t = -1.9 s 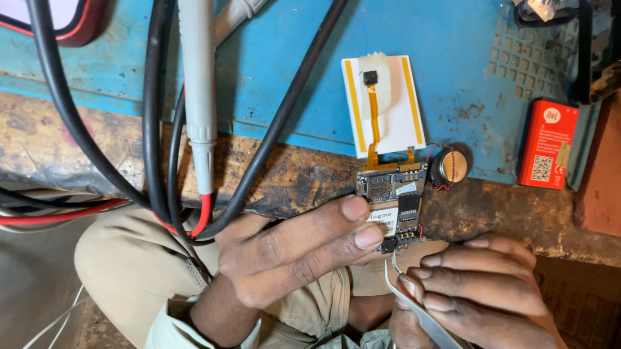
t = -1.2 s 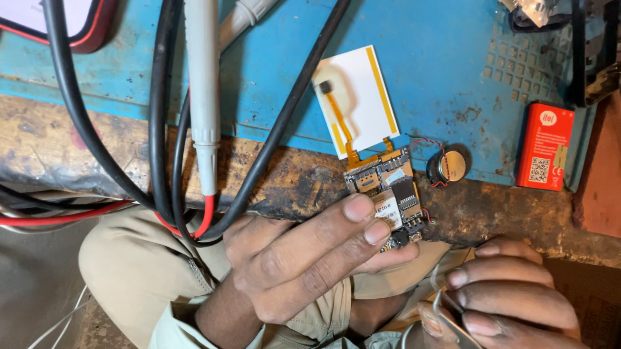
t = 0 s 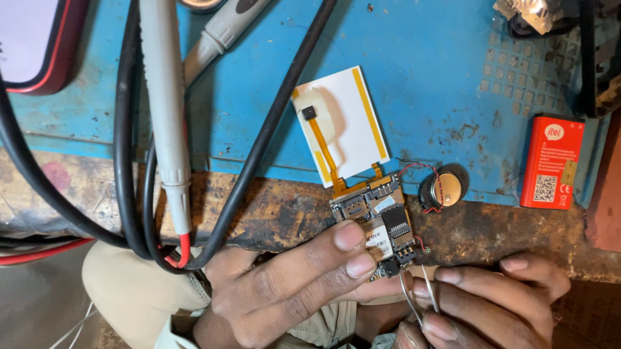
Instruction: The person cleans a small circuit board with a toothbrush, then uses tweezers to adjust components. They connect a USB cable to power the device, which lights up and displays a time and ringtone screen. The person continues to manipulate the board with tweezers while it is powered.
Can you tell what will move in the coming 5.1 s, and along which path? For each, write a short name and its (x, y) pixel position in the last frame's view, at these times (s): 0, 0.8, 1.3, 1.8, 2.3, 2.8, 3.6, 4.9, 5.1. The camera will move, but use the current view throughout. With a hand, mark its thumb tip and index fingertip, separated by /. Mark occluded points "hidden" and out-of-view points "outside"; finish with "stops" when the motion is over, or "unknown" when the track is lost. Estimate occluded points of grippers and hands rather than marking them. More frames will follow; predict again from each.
small circuit board with attached screen: (378, 223) (370, 217) (369, 215) (366, 216) (364, 209) (372, 219) (374, 218) (376, 230) (376, 232)
curved metal tweezers: (427, 318) (427, 301) (429, 297) (442, 312) (414, 291) (415, 295) (417, 296) (516, 99) (516, 99)
left hand: (348, 277)/(367, 254) (356, 269)/(366, 243) (362, 261)/(362, 244) (357, 257)/(356, 241) (359, 265)/(353, 245) (368, 263)/(363, 246) (373, 273)/(365, 249) (388, 263)/(361, 259) (383, 257)/(358, 255)
right hand: (413, 323)/(443, 317) (407, 307)/(416, 313) (397, 297)/(415, 304) (415, 307)/(439, 317) (390, 306)/(401, 317) (394, 301)/(409, 312) (397, 287)/(406, 303) outside outside

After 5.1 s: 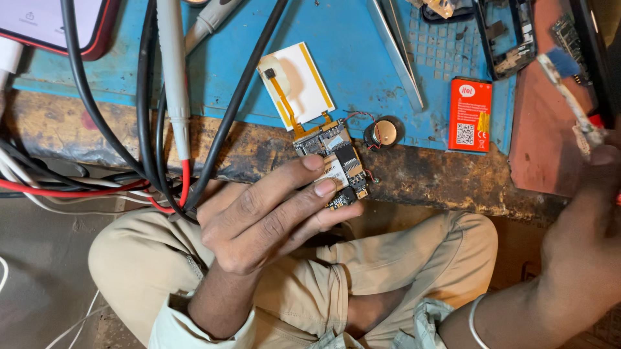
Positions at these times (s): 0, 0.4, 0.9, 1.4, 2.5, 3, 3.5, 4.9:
small circuit board with attached screen: (333, 163) (331, 163) (328, 156) (331, 161) (345, 166) (343, 170) (342, 172) (339, 175)
white toothbrush with blue bristles: (578, 114) (394, 235) (381, 228) (403, 264) (402, 224) (417, 227) (408, 227) (393, 231)
left hand: (343, 190)/(319, 173) (349, 197)/(320, 177) (345, 193)/(318, 172) (349, 193)/(327, 166) (337, 201)/(327, 177) (337, 203)/(322, 179) (337, 204)/(324, 177) (337, 219)/(320, 188)
right hand: (605, 182)/(598, 178) (405, 282)/(417, 261) (394, 252)/(401, 231) (425, 280)/(425, 252) (417, 254)/(420, 231) (422, 233)/(424, 209) (419, 242)/(427, 224) (402, 241)/(409, 222)

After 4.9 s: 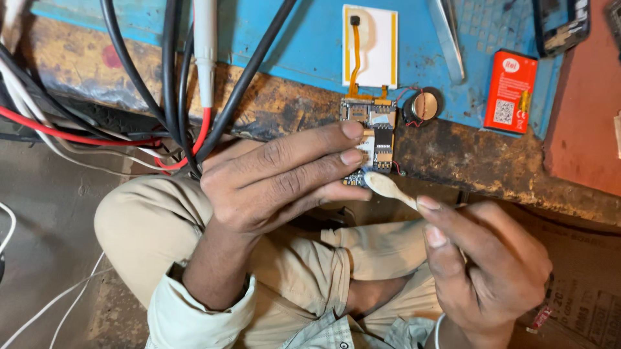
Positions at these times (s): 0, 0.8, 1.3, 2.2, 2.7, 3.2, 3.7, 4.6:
small circuit board with attached screen: (371, 136) (373, 138) (369, 141) (372, 151) (391, 214) (357, 282) (438, 149) (411, 126)
white toothbrush with blue bristles: (419, 207) (434, 241) (404, 213) (503, 260) (620, 108) stops
left hand: (363, 187)/(351, 147) (366, 183)/(351, 142) (364, 192)/(306, 117) (356, 172)/(354, 155) (370, 255)/(375, 248) (315, 292)/(366, 262) (364, 143)/(380, 96) (357, 165)/(350, 104)
right hand: (426, 220)/(437, 199) (446, 256)/(447, 228) (426, 280)/(429, 252) (474, 280)/(474, 241) (608, 251)/outside (383, 300)/(430, 226) (431, 194)/(433, 159) (451, 136)/(482, 59)

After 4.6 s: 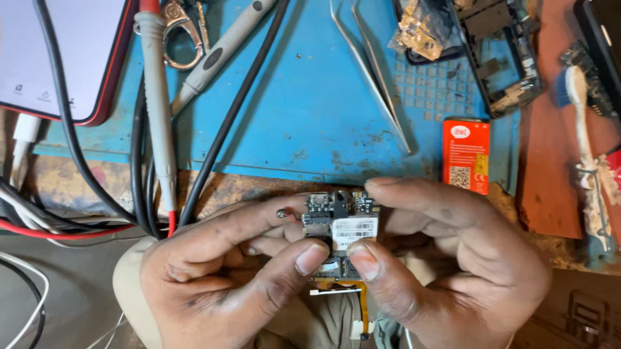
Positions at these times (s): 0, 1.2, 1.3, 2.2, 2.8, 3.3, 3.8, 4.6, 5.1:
small circuit board with attached screen: (340, 231) (338, 242) (336, 242) (305, 237) (309, 246) (302, 235) (291, 235) stops
curved metal tweezers: (374, 76) (374, 76) (374, 76) (374, 76) (466, 191) (418, 241) (405, 220) (413, 218) (411, 216)
left hand: (303, 260)/(294, 207) (308, 262)/(296, 212) (308, 262)/(296, 212) (281, 265)/(256, 210) (289, 265)/(242, 275) (291, 256)/(246, 265) (284, 256)/(239, 268) (287, 253)/(237, 266) (287, 252)/(237, 266)
right hand: (363, 248)/(387, 177) (364, 259)/(391, 196) (360, 264)/(384, 199) (383, 161)/(420, 129) (386, 205)/(394, 176) (360, 247)/(365, 211) (337, 231)/(338, 196) (338, 232)/(343, 197) (336, 229)/(343, 197)

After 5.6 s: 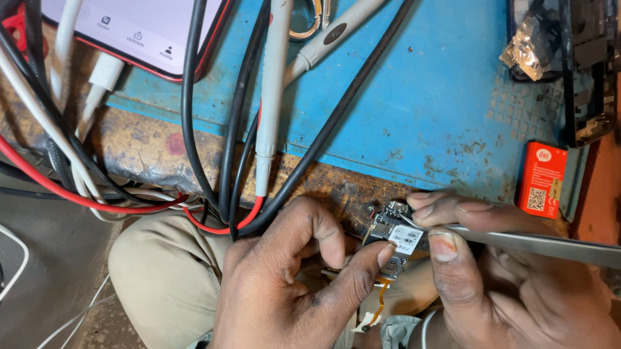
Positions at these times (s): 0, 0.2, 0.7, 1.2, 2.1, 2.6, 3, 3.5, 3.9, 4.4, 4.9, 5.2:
curved metal tweezers: (524, 242) (524, 239) (523, 235) (524, 237) (530, 232) (512, 224) (511, 221) (525, 231) (523, 238) (522, 241) (520, 249) (514, 249)
right hand: (443, 230)/(465, 202) (436, 239)/(458, 207) (438, 231)/(461, 198) (436, 244)/(456, 207) (468, 224)/(463, 226) (432, 223)/(445, 206) (434, 212)/(445, 211) (446, 223)/(448, 216) (458, 240)/(454, 240) (446, 220)/(452, 220) (459, 229)/(460, 229) (453, 223)/(454, 229)

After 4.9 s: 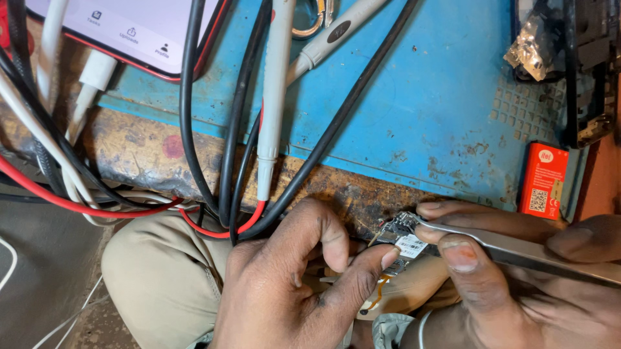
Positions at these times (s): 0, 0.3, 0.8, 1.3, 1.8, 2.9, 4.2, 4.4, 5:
small circuit board with attached screen: (401, 242) (401, 243) (397, 241) (398, 242) (399, 241) (401, 242) (402, 245) (406, 247) (414, 268)
curved metal tweezers: (524, 253) (519, 253) (516, 249) (517, 243) (513, 242) (523, 253) (544, 241) (553, 248) (563, 239)
left hand: (375, 261)/(324, 265) (382, 261)/(327, 265) (381, 258)/(334, 261) (381, 258)/(331, 263) (381, 259)/(332, 264) (386, 258)/(330, 265) (380, 264)/(332, 273) (385, 265)/(333, 274) (382, 283)/(331, 275)
right hand: (461, 232)/(462, 232) (456, 226)/(456, 231) (447, 232)/(449, 232) (456, 226)/(455, 224) (446, 231)/(448, 215) (462, 238)/(474, 217) (509, 237)/(498, 227) (535, 248)/(509, 226) (542, 236)/(520, 220)

